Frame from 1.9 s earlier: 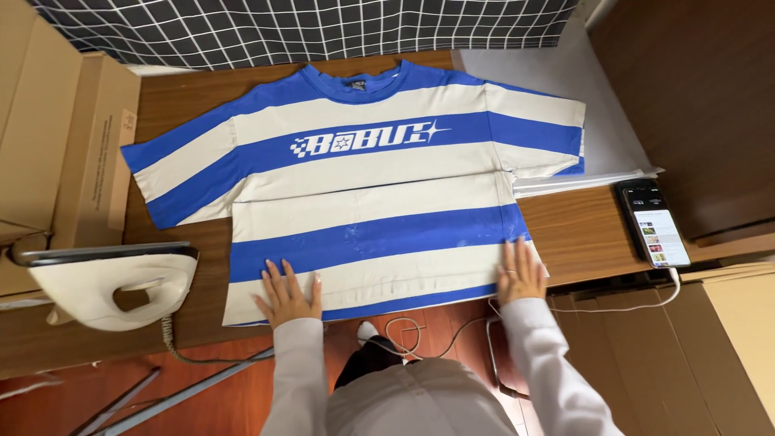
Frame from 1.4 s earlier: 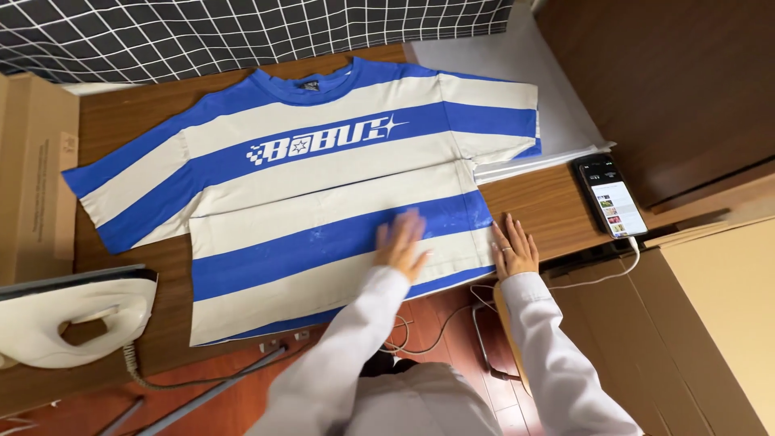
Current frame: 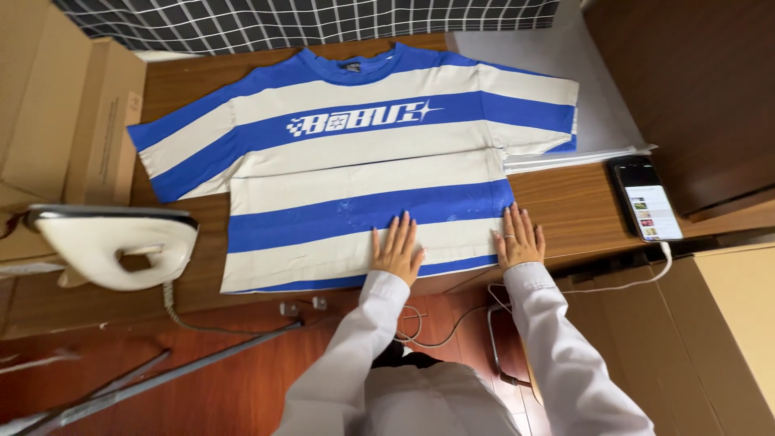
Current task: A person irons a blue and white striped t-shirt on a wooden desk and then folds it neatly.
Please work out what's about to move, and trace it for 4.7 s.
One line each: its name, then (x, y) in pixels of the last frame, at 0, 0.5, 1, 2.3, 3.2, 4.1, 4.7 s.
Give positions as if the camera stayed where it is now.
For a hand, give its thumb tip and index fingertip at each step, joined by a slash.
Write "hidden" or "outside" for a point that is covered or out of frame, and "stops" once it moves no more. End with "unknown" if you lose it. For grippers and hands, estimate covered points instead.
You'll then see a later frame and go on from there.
white corded iron: (121, 248) (121, 248) (121, 248) (121, 248) (155, 238) (392, 212) (309, 226)
left hand: (424, 252)/(416, 223) (389, 255)/(382, 234) (366, 263)/(364, 243) (217, 295)/(205, 282) (153, 232)/(160, 238) (416, 179)/(401, 188) (310, 193)/(308, 204)
right hand: (496, 236)/(506, 211) (398, 252)/(391, 227) (375, 255)/(369, 229) (364, 258)/(355, 236) (383, 232)/(381, 211) (421, 199)/(413, 183) (413, 204)/(407, 183)

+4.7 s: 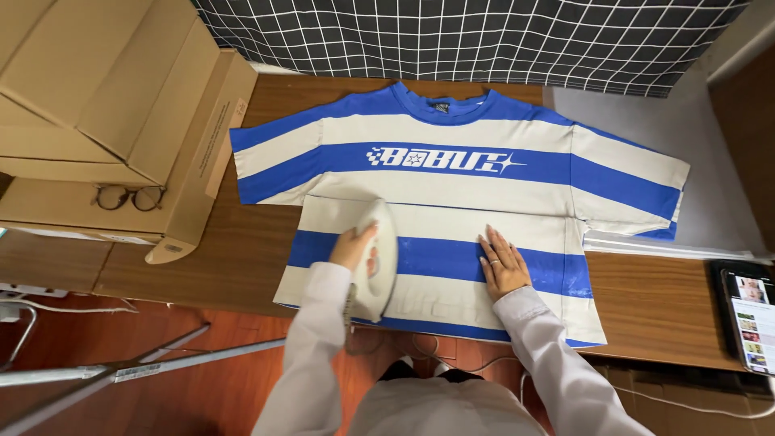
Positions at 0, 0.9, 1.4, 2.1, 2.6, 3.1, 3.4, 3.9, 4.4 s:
white corded iron: (373, 260) (422, 267) (351, 257) (313, 261) (296, 253) (348, 264) (334, 271) (318, 268) (398, 272)
left hand: (381, 229)/(376, 237) (441, 233)/(430, 237) (364, 223)/(354, 230) (326, 219)/(319, 228) (304, 213)/(300, 224) (359, 230)/(354, 239) (340, 236)/(335, 244) (328, 229)/(333, 244) (346, 211)/(348, 210)
right hand: (481, 260)/(479, 237) (482, 259)/(480, 237) (484, 257)/(482, 235) (484, 260)/(482, 237) (484, 259)/(482, 236) (483, 258)/(481, 236) (485, 258)/(482, 236) (439, 259)/(438, 244) (389, 259)/(403, 225)

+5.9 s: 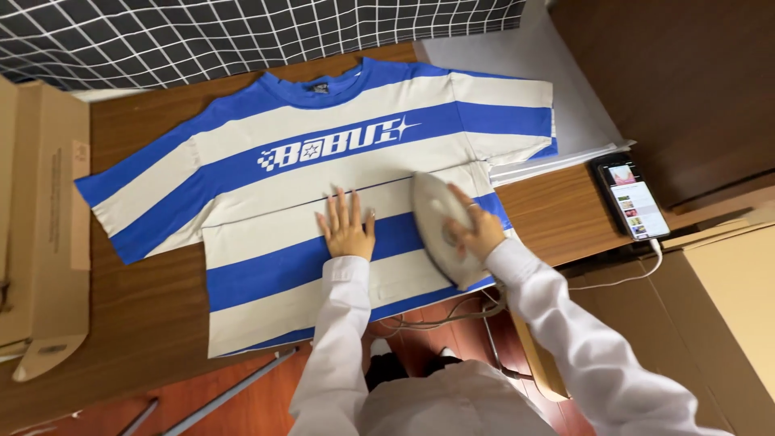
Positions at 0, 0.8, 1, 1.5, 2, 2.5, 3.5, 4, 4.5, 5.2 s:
white corded iron: (448, 230) (507, 202) (547, 205) (577, 215) (588, 218) (524, 227) (493, 226) (411, 299) (442, 323) (539, 300)
left hand: (373, 214)/(355, 193) (541, 184)/(514, 187) (570, 186)/(548, 197) (594, 197)/(576, 212) (637, 200)/(591, 212) (509, 201)/(503, 213) (377, 239)/(354, 223) (323, 262)/(324, 245) (365, 269)/(360, 245) (378, 259)/(369, 244)
right hand: (449, 224)/(450, 187) (551, 191)/(541, 205) (615, 199)/(624, 181) (640, 204)/(659, 185) (614, 206)/(603, 206) (524, 217)/(529, 208) (484, 200)/(491, 175) (407, 294)/(394, 263) (435, 312)/(423, 280) (521, 285)/(529, 270)

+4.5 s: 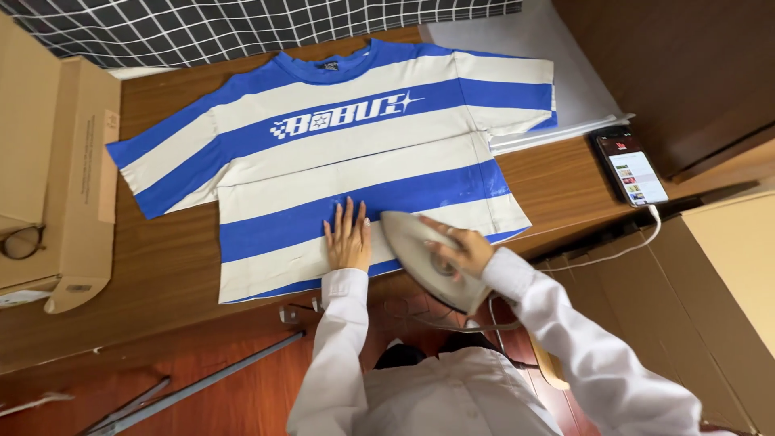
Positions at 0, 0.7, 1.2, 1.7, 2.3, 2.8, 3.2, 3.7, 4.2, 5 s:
white corded iron: (436, 260) (532, 245) (481, 259) (558, 260) (559, 254) (532, 245) (443, 230) (415, 277) (300, 328) (308, 309)
left hand: (368, 223)/(363, 203) (380, 217)/(373, 203) (435, 216)/(434, 193) (457, 227)/(450, 202) (457, 228)/(451, 204) (475, 202)/(475, 208) (480, 212)/(462, 212) (432, 242)/(414, 245) (288, 299)/(285, 302) (309, 274)/(298, 285)
right hand: (429, 249)/(420, 221) (513, 229)/(523, 220) (474, 242)/(473, 211) (561, 241)/(562, 210) (561, 234)/(559, 206) (540, 224)/(545, 196) (469, 196)/(470, 214) (443, 205)/(443, 185) (444, 206)/(442, 186) (374, 238)/(367, 220)

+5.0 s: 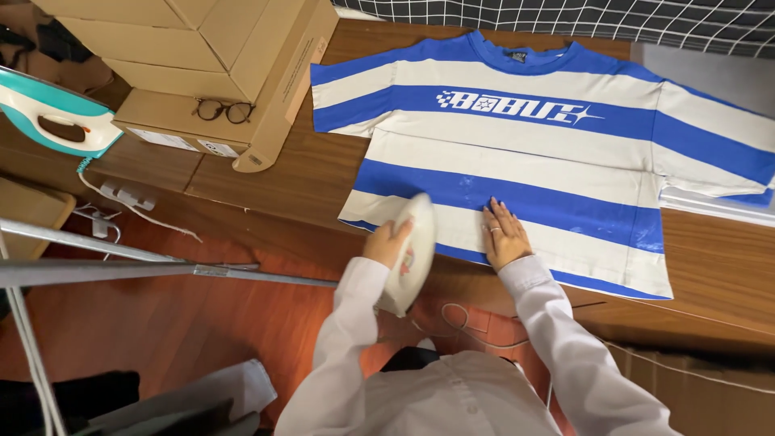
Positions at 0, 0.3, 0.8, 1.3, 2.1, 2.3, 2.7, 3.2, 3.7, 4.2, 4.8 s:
white corded iron: (408, 254) (353, 243) (368, 249) (347, 249) (359, 243) (375, 243) (355, 245) (316, 228) (301, 144) (306, 127) (293, 149)
left hand: (426, 224)/(407, 232) (351, 210)/(344, 222) (378, 212)/(369, 224) (356, 215)/(352, 228) (373, 208)/(365, 218) (385, 208)/(381, 219) (364, 212)/(356, 223) (324, 195)/(316, 204) (309, 164)/(298, 170) (312, 152)/(305, 159) (296, 176)/(279, 180)
right hand: (484, 229)/(485, 209) (484, 228)/(484, 209) (485, 231)/(479, 214) (412, 229)/(422, 222) (423, 223)/(426, 210) (424, 219)/(424, 196) (422, 220)/(420, 196) (422, 220)/(419, 196) (424, 218)/(422, 195) (426, 216)/(423, 193) (440, 211)/(431, 202)

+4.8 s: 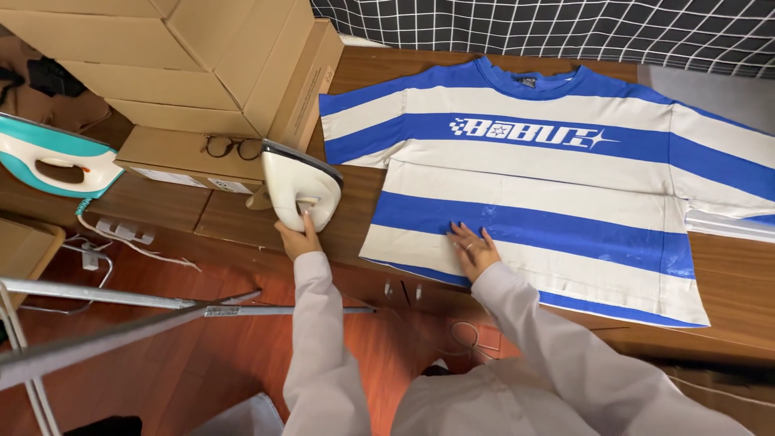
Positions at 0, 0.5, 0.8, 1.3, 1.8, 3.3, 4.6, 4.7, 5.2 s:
blue and white striped t-shirt: (527, 179) (527, 179) (527, 179) (527, 179) (530, 176) outside outside outside outside
left hand: (304, 213)/(286, 218) (391, 179)/(382, 180) (438, 124)/(433, 123) (451, 89)/(447, 71) (442, 90)/(436, 79) (570, 349)/(552, 342) outside outside outside
right hand: (456, 245)/(446, 236) (593, 207)/(591, 199) (654, 138)/(651, 131) (623, 114)/(629, 91) (635, 84)/(641, 80) outside outside outside outside

